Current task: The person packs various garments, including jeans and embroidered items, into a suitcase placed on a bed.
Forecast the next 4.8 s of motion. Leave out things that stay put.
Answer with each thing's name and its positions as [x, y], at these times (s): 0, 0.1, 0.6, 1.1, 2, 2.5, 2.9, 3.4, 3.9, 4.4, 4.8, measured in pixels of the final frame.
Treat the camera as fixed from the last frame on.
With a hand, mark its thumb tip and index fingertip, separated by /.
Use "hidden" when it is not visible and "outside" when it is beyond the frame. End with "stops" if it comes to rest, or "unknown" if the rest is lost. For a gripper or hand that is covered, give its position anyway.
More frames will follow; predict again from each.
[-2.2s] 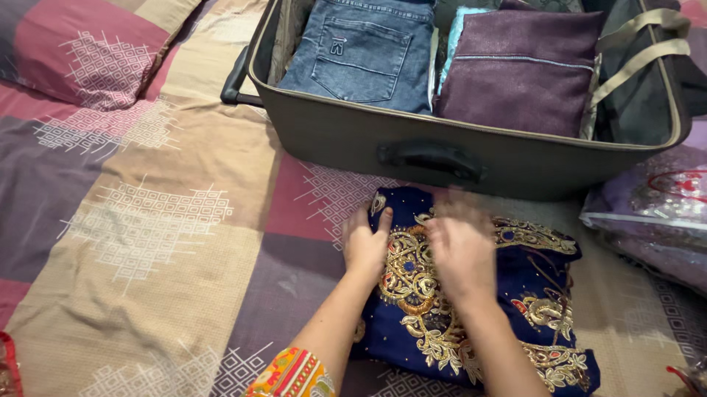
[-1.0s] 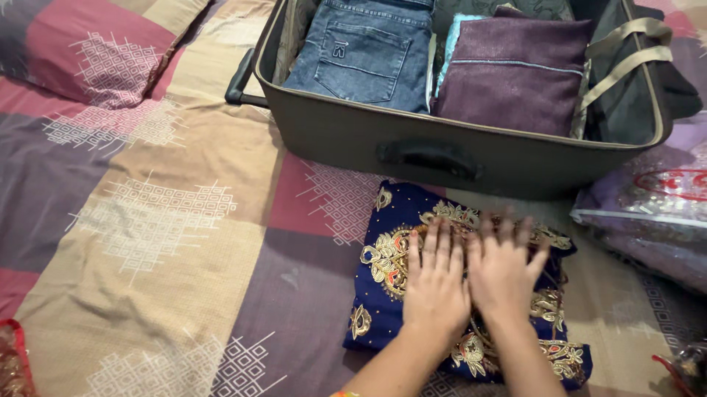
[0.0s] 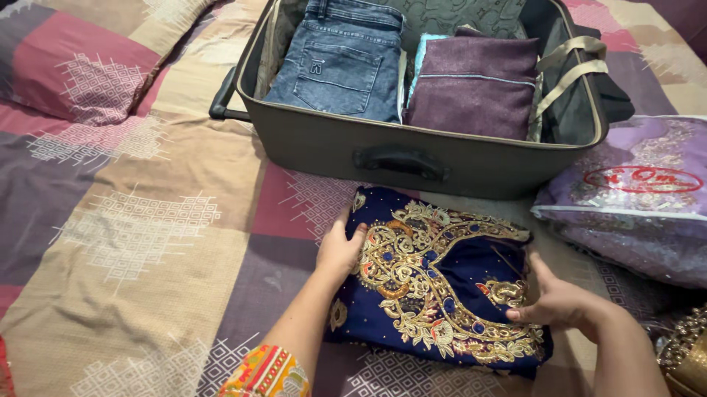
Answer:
navy top with gold embroidered neckline: [440, 278] [441, 279] [438, 282] [447, 282] [444, 281] [462, 283] [477, 275] [490, 252] [507, 178] [516, 59] [537, 21]
left hand: [365, 223]/[347, 200] [366, 224]/[348, 200] [366, 227]/[347, 202] [368, 226]/[352, 203] [382, 254]/[351, 204] [398, 236]/[372, 179] [410, 217]/[385, 158] [422, 184]/[406, 114] [456, 87]/[426, 47] [498, 12]/outside outside
right hand: [508, 315]/[539, 257] [505, 313]/[534, 245] [494, 317]/[517, 254] [499, 324]/[519, 265] [495, 313]/[511, 259] [521, 304]/[519, 241] [551, 297]/[545, 223] [579, 286]/[574, 197] [593, 206]/[612, 120] [540, 104]/[601, 51] [510, 78]/[576, 59]

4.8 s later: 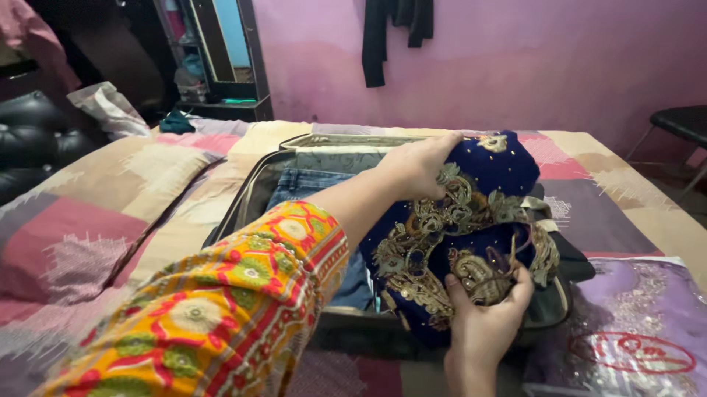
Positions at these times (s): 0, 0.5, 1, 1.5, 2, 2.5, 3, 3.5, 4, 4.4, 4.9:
navy top with gold embroidered neckline: [458, 226] [470, 237] [442, 245] [451, 252] [447, 249] [439, 244] stops
left hand: [442, 194]/[461, 130] [462, 197]/[491, 159] [433, 210]/[422, 184] [450, 223]/[439, 195] [443, 233]/[430, 205] [429, 267]/[409, 228] [437, 296]/[413, 244] [430, 339]/[412, 288] [427, 358]/[406, 301] [432, 363]/[409, 301] [524, 368]/[484, 304]
right hand: [445, 275]/[505, 257] [436, 275]/[486, 263] [457, 196]/[471, 173] [453, 217]/[470, 194] [446, 221]/[464, 198] [447, 245]/[465, 213] [454, 274]/[469, 236] [453, 318]/[464, 285] [440, 334]/[459, 297] [440, 338]/[464, 299] [531, 372]/[536, 300]

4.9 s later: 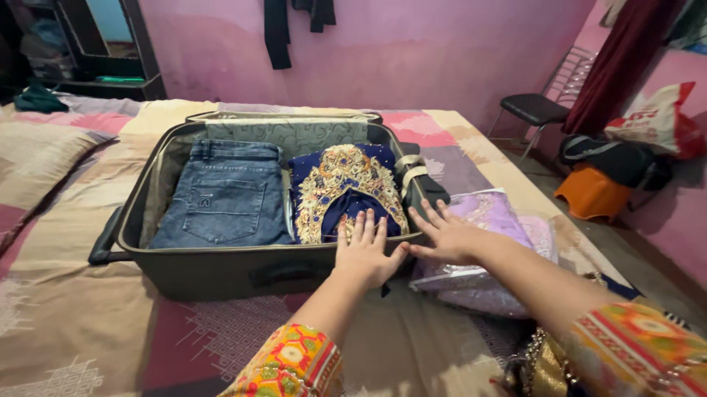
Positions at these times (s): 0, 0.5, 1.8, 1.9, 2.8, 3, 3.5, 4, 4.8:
navy garment with gold band and red flowers: [574, 355] [574, 355] [574, 355] outside outside outside outside outside outside
left hand: [406, 246]/[380, 215] [483, 272]/[450, 234] [625, 324]/[594, 283] [619, 334]/[586, 301] [584, 314]/[547, 300] [603, 329]/[552, 296] [588, 332]/[567, 322] [585, 330]/[536, 327] [555, 295]/[546, 273]
right hand: [411, 251]/[414, 209] [485, 283]/[488, 238] [614, 312]/[624, 283] [623, 323]/[623, 299] [587, 303]/[576, 288] [609, 306]/[615, 260] [661, 306]/[674, 341] [667, 314]/[649, 327] [691, 249]/[646, 275]

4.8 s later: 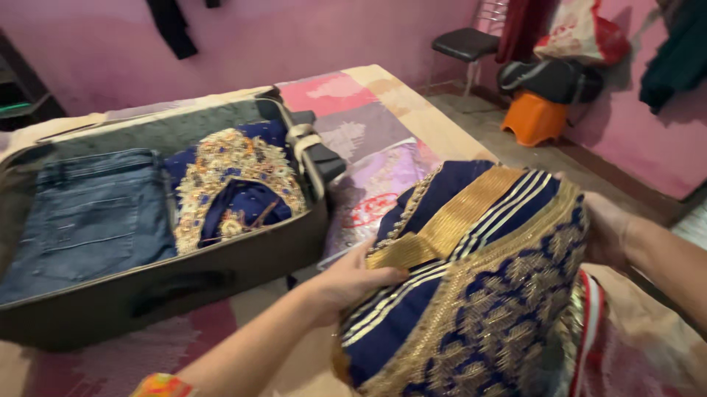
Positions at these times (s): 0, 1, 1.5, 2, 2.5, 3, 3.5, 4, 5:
navy garment with gold band and red flowers: [470, 281] [228, 389] outside outside outside outside outside outside outside
left hand: [403, 277]/[407, 246] [172, 376]/[161, 365] [192, 369]/[163, 340] outside outside outside [83, 386]/outside [86, 388]/[127, 385] outside
right hand: [557, 178]/[525, 215] [294, 322]/[308, 347] [184, 389]/[175, 346] [248, 295]/[277, 300] [264, 294]/[280, 318] [277, 300]/[297, 304] [234, 297]/[247, 284] [203, 344]/[208, 318] [206, 331]/[225, 322]

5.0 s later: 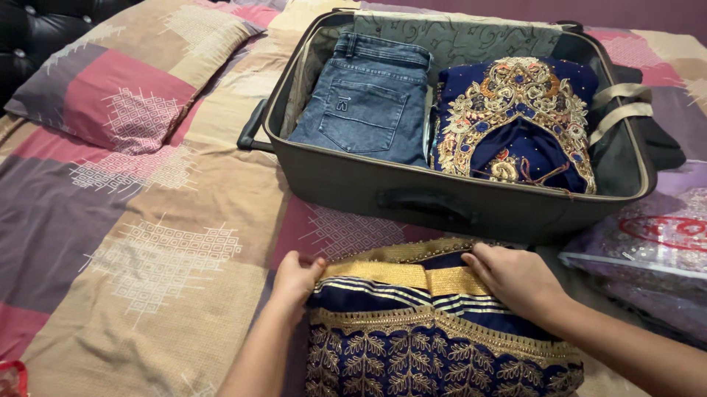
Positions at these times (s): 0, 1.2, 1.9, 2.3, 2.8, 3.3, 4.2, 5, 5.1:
navy garment with gold band and red flowers: [440, 329] [436, 330] [444, 330] [467, 269] [463, 310] [458, 311] [460, 320] stops
left hand: [325, 254]/[312, 259] [389, 285]/[368, 245] [399, 297]/[399, 247] [418, 289]/[429, 268] [452, 345]/[450, 278] [453, 321]/[457, 300] [449, 299]/[443, 261] [422, 292]/[391, 259] [412, 282]/[375, 259]
right hand: [466, 260]/[481, 261] [453, 291]/[449, 236] [484, 313]/[471, 265] [546, 320]/[527, 272] [506, 328]/[501, 286] [508, 344]/[469, 285] [483, 283]/[485, 246] [532, 293]/[555, 274] [528, 284]/[554, 265]

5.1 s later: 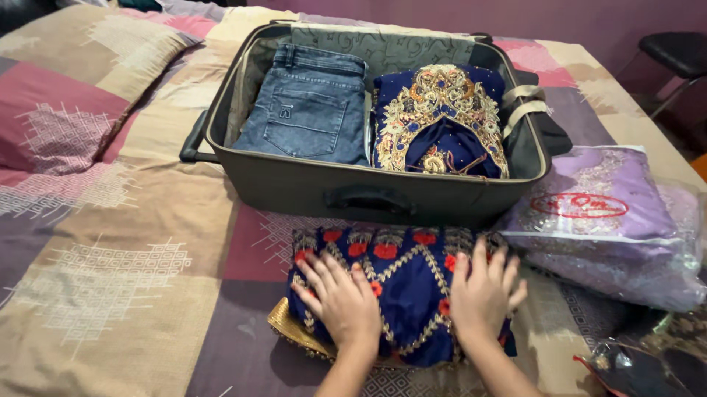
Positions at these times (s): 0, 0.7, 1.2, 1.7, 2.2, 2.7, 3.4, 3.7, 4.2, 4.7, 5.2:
navy garment with gold band and red flowers: [402, 296] [395, 298] [398, 301] [405, 302] [402, 299] [399, 299] [398, 298] [401, 284] [425, 229] [449, 127] [481, 79]
left hand: [356, 266]/[320, 249] [330, 266]/[307, 258] [346, 278]/[310, 285] [343, 297]/[307, 281] [385, 275]/[371, 241] [350, 271]/[292, 259] [346, 275]/[312, 232] [347, 251]/[319, 197] [362, 163]/[347, 80] [412, 62]/outside [456, 8]/outside
right hand: [458, 257]/[479, 238] [472, 274]/[500, 275] [467, 277]/[479, 284] [462, 284]/[497, 277] [412, 265]/[429, 237] [461, 261]/[496, 276] [459, 275]/[455, 278] [463, 284]/[466, 284] [496, 238]/[501, 226] [489, 159]/[516, 186] [477, 115]/[497, 143]

